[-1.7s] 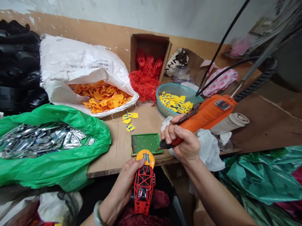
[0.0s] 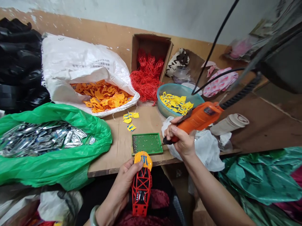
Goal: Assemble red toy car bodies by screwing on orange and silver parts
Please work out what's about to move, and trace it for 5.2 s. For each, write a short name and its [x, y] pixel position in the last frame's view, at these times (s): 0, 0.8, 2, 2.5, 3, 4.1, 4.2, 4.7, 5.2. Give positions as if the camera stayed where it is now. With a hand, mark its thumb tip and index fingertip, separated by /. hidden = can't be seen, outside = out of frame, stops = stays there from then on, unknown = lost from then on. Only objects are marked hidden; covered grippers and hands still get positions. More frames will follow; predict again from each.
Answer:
orange electric screwdriver: [196, 121] [181, 122] [184, 130] [192, 121] [181, 121] [187, 121] [186, 121] [181, 127] [181, 127]
right hand: [171, 127]/[173, 123] [163, 127]/[165, 124] [156, 143]/[159, 138] [165, 129]/[166, 124] [163, 126]/[165, 123] [161, 131]/[160, 126] [161, 133]/[161, 127] [157, 139]/[156, 133] [157, 140]/[156, 133]

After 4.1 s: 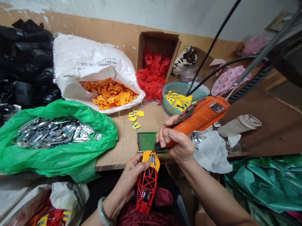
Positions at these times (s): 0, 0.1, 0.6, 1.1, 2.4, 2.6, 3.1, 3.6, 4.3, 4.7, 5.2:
red toy car with orange hood: [148, 180] [147, 181] [148, 179] [148, 182] [147, 180] [146, 180] [147, 180] [144, 182] [123, 152] [118, 149] [119, 144]
orange electric screwdriver: [197, 119] [196, 119] [191, 124] [192, 125] [191, 127] [190, 127] [191, 128] [184, 128] [160, 63] stops
yellow and blue roof piece: [136, 126] [136, 126] [136, 126] [136, 126] [136, 126] [136, 126] [136, 126] [136, 126] [136, 126] [136, 125] [127, 138]
left hand: [152, 161]/[152, 156] [152, 161]/[152, 156] [153, 162]/[152, 155] [153, 163]/[154, 158] [150, 165]/[151, 157] [150, 165]/[151, 157] [152, 164]/[152, 157] [150, 163]/[149, 158] [122, 140]/[121, 137] [116, 140]/[117, 135] [116, 141]/[116, 134]
right hand: [169, 129]/[168, 124] [169, 131]/[168, 124] [165, 137]/[164, 131] [165, 138]/[163, 131] [167, 140]/[164, 133] [166, 140]/[163, 132] [164, 141]/[162, 134] [157, 144]/[157, 138] [141, 126]/[138, 125] [138, 129]/[135, 125] [125, 134]/[127, 131]

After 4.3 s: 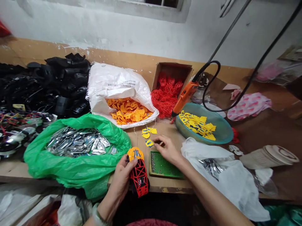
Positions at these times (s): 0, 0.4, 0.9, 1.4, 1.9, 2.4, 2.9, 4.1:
red toy car with orange hood: [139, 171] [135, 168] [135, 162] [135, 165] [135, 168] [138, 169] [138, 170] [135, 168]
yellow and blue roof piece: [150, 143] [149, 143] [143, 157] [142, 163] [145, 165] [148, 166] [147, 163] [139, 168]
left hand: [139, 158]/[136, 154] [134, 158]/[133, 152] [134, 158]/[132, 151] [138, 163]/[133, 154] [140, 168]/[135, 159] [144, 170]/[139, 166] [144, 169]/[138, 167] [144, 170]/[134, 158]
right hand: [156, 145]/[153, 143] [151, 147]/[149, 143] [142, 152]/[143, 149] [143, 168]/[135, 157] [146, 170]/[145, 161] [151, 170]/[147, 162] [150, 167]/[146, 162] [144, 177]/[141, 162]

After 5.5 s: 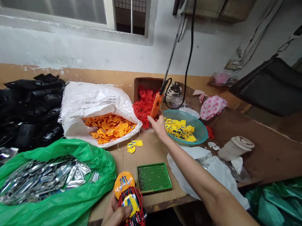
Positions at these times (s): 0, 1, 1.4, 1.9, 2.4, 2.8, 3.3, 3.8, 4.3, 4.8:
red toy car with orange hood: [129, 200] [138, 215] [137, 214] [138, 213] [137, 214] [136, 215] [135, 215] [136, 216] [136, 215] [136, 207]
orange electric screwdriver: [156, 107] [184, 155] [181, 157] [179, 159] [185, 154] [163, 165] [155, 167] [155, 170] [159, 169] [185, 160]
yellow and blue roof piece: [131, 204] [139, 212] [139, 211] [140, 210] [139, 210] [138, 212] [139, 213] [139, 213] [139, 211] [137, 203]
left hand: [131, 202]/[129, 182] [142, 210]/[137, 193] [142, 209]/[136, 191] [143, 208]/[137, 190] [142, 209]/[137, 192] [140, 212]/[135, 191] [140, 213]/[134, 192] [140, 213]/[134, 193] [140, 211]/[134, 191] [140, 200]/[135, 187]
right hand: [149, 116]/[154, 109] [168, 161]/[170, 156] [165, 164]/[167, 158] [163, 165]/[164, 160] [169, 159]/[170, 153] [154, 171]/[155, 164] [148, 176]/[149, 167] [146, 181]/[147, 170] [146, 186]/[147, 174] [168, 166]/[170, 160]

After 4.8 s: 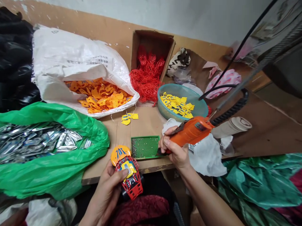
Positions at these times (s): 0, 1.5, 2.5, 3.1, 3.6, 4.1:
red toy car with orange hood: [127, 171] [123, 174] [124, 174] [124, 164] stops
orange electric screwdriver: [189, 134] [195, 127] [188, 139] [192, 133] [189, 135] [208, 123]
yellow and blue roof piece: [128, 168] [125, 172] [127, 171] [127, 161] [124, 161] [127, 161]
left hand: [131, 167]/[127, 155] [127, 172]/[122, 157] [129, 170]/[123, 155] [130, 160]/[124, 150] [128, 159]/[122, 150] [124, 160]/[121, 150]
right hand: [165, 139]/[167, 134] [156, 151]/[157, 141] [143, 169]/[145, 156] [165, 138]/[167, 132] [162, 140]/[164, 135] [168, 132]/[171, 126]

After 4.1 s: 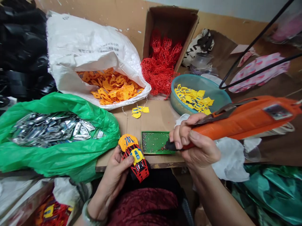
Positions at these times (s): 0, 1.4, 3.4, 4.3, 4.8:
red toy car with orange hood: [134, 157] [131, 160] [139, 150] [134, 151] [126, 151]
orange electric screwdriver: [238, 122] hidden [181, 65] stops
yellow and blue roof piece: [137, 156] [135, 156] [137, 151] [134, 151] [126, 151]
silver chrome trim part: hidden hidden hidden [152, 139] [138, 139]
left hand: [135, 155]/[131, 143] [134, 156]/[129, 142] [142, 147]/[138, 136] [137, 147]/[132, 135] [127, 144]/[125, 139]
right hand: [189, 132]/[192, 124] [148, 154]/[152, 141] [210, 141]/[208, 140] [152, 139]/[153, 132] [144, 140]/[141, 137]

